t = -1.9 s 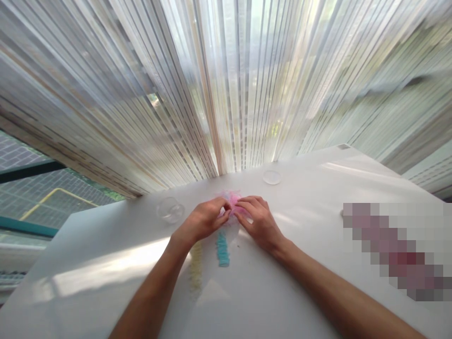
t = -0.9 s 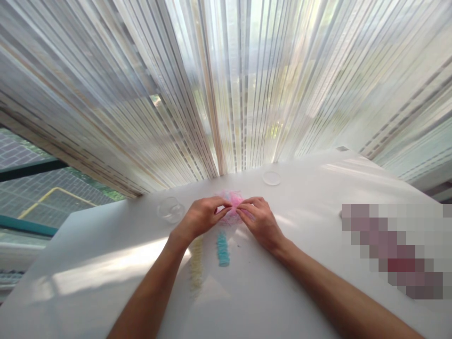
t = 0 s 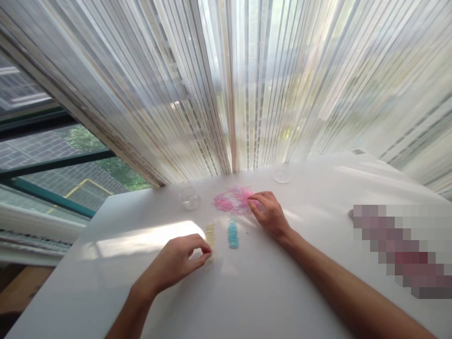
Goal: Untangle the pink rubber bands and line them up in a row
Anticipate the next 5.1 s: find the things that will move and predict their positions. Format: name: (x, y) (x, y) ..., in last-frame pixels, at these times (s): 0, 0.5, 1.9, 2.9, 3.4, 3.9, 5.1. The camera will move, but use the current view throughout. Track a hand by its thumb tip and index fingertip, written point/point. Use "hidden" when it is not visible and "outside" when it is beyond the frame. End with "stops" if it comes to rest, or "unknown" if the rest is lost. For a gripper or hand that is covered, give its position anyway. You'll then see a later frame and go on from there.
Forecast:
pile of pink rubber bands: (234, 201) (234, 199) (238, 199) (242, 200) stops
left hand: (208, 252)/(211, 255) (201, 266)/(203, 270) (221, 213)/(223, 213) (230, 194)/(233, 194) (230, 195)/(231, 195) (231, 195)/(232, 196) (243, 201)/(242, 199)
right hand: (250, 201)/(247, 200) (250, 201)/(247, 201) (260, 195)/(255, 195) (264, 195)/(258, 194) (264, 194)/(258, 194) (264, 195)/(258, 195) (252, 200)/(251, 200)

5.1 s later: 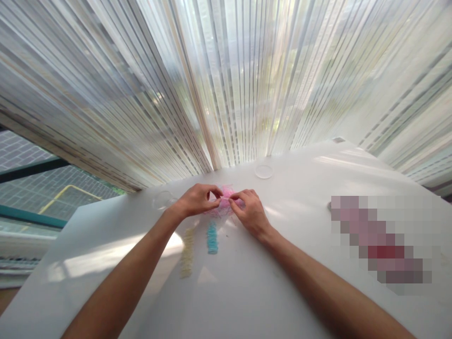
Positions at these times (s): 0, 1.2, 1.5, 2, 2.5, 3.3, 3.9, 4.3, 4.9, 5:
pile of pink rubber bands: (222, 202) (222, 204) (222, 204) (222, 203) (212, 203) (212, 203) (212, 203) (207, 201) (210, 198) (210, 198)
yellow rubber band: hidden (225, 198) (226, 199) (220, 199) (186, 280) hidden hidden hidden hidden hidden
left hand: (220, 202)/(221, 200) (225, 199)/(222, 200) (225, 200)/(223, 202) (218, 200)/(217, 200) (179, 286)/(184, 284) (188, 251)/(193, 245) (194, 207)/(194, 191) (194, 210)/(197, 193) (209, 207)/(206, 192) (210, 207)/(206, 192)
right hand: (230, 201)/(229, 201) (229, 201)/(226, 200) (229, 200)/(226, 199) (232, 197)/(230, 197) (231, 200)/(229, 199) (234, 201)/(231, 202) (234, 222)/(233, 218) (225, 203)/(225, 204) (216, 205)/(215, 187) (217, 199)/(217, 186)

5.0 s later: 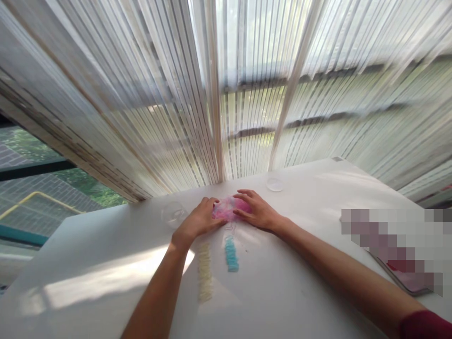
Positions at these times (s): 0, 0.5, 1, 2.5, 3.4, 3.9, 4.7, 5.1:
pile of pink rubber bands: (228, 210) (231, 210) (231, 209) (235, 208) (238, 208) (238, 209) (239, 208) (243, 210)
left hand: (226, 220)/(219, 204) (229, 224)/(222, 203) (223, 226)/(224, 222) (230, 236)/(234, 238) (225, 218)/(229, 219) (232, 218)/(229, 203) (225, 205)/(227, 202) (241, 207)/(243, 205)
right hand: (234, 212)/(232, 198) (243, 233)/(238, 202) (235, 215)/(234, 198) (244, 199)/(240, 195) (250, 205)/(247, 195) (247, 216)/(242, 201) (259, 201)/(252, 200) (252, 206)/(247, 203)

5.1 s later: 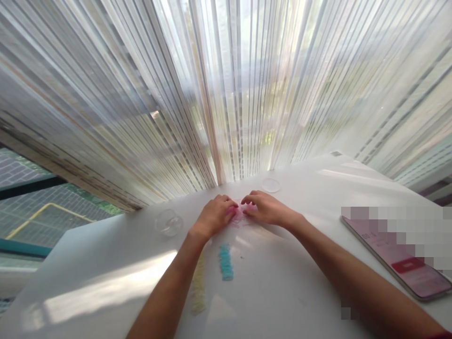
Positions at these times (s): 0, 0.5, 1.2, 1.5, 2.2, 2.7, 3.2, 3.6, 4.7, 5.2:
pile of pink rubber bands: (236, 214) (226, 213) (223, 214) (223, 215) (228, 214) (229, 212) (228, 213) (228, 213) (229, 217) (232, 212)
left hand: (235, 211)/(238, 209) (219, 206)/(222, 204) (214, 208)/(217, 207) (207, 211)/(215, 207) (221, 213)/(225, 212) (222, 213)/(226, 212) (220, 211)/(224, 210) (222, 211)/(226, 209) (230, 207)/(230, 204) (225, 211)/(229, 207)
right hand: (246, 209)/(241, 206) (239, 209)/(235, 205) (237, 206)/(235, 208) (238, 205)/(234, 205) (237, 206)/(234, 209) (236, 204)/(236, 208) (237, 204)/(235, 207) (237, 207)/(231, 205) (234, 207)/(231, 202) (244, 207)/(241, 204)

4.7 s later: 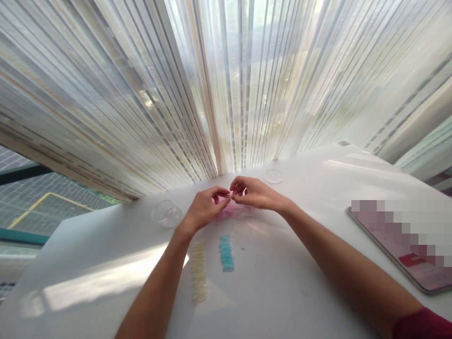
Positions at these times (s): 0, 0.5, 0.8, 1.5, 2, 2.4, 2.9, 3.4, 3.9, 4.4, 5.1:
left hand: (230, 199)/(230, 196) (225, 202)/(229, 198) (230, 204)/(231, 204) (228, 202)/(228, 202) (229, 199)/(229, 198) (230, 197)/(229, 196) (231, 197)/(229, 195) (227, 199)/(228, 196) (229, 198)/(229, 197) (226, 203)/(228, 202) (224, 222)/(227, 225)
right hand: (234, 198)/(231, 193) (246, 198)/(242, 195) (246, 199)/(241, 196) (244, 194)/(236, 195) (236, 195)/(231, 197) (234, 195)/(230, 196) (234, 194)/(231, 195) (239, 193)/(235, 193) (234, 195)/(231, 195) (239, 195)/(235, 195) (241, 193)/(237, 193)

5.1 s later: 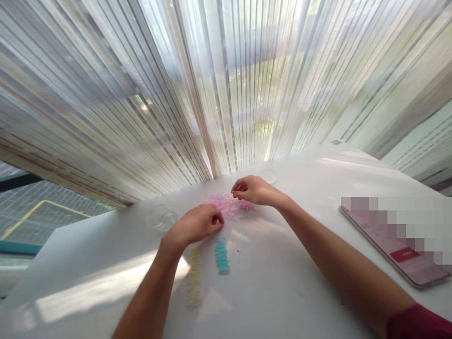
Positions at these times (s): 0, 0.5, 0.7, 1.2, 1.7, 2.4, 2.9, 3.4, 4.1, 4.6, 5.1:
yellow rubber band: hidden hidden hidden hidden hidden (229, 293) (233, 292) (226, 288) (199, 304) (192, 317) (190, 309)
light blue rubber band: hidden hidden hidden hidden hidden (231, 291) (235, 289) (233, 282) (225, 288) (220, 286) (221, 279)
left hand: (219, 224)/(223, 227) (200, 201)/(203, 197) (202, 202)/(209, 199) (217, 200)/(225, 197) (210, 197)/(210, 189) (228, 299)/(231, 290) (225, 303)/(231, 301) (220, 294)/(224, 291) (194, 303)/(198, 307) (182, 320)/(183, 321) (185, 312)/(178, 316)
right hand: (235, 195)/(232, 195) (245, 184)/(242, 185) (237, 193)/(233, 193) (231, 189)/(228, 189) (225, 192)/(222, 192) (229, 302)/(227, 300) (240, 291)/(234, 291) (243, 285)/(234, 281) (236, 294)/(231, 291) (230, 292)/(223, 294) (224, 292)/(228, 297)

